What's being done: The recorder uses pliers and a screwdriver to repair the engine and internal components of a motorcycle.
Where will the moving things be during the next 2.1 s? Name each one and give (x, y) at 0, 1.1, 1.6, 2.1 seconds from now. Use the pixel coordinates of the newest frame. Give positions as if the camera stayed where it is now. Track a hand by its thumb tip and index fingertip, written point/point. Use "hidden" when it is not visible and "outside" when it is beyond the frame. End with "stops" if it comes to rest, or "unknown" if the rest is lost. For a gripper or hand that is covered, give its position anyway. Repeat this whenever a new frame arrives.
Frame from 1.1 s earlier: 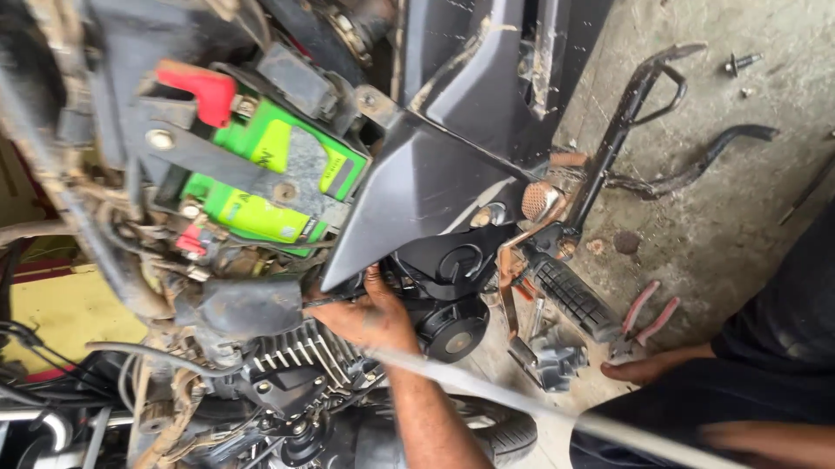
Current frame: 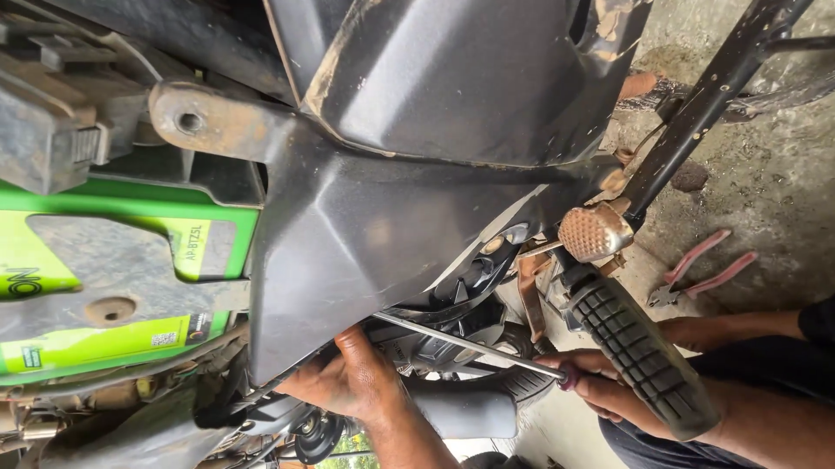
long screwdriver with purple handle: (493, 352) (489, 343) (478, 338) (481, 330)
left hand: (336, 314)/(276, 327) (336, 304)/(282, 308) (321, 288)/(272, 317) (339, 294)/(286, 304)
right hand: (578, 395)/(552, 378) (556, 398)/(562, 374) (538, 385)/(545, 366) (547, 382)/(536, 353)

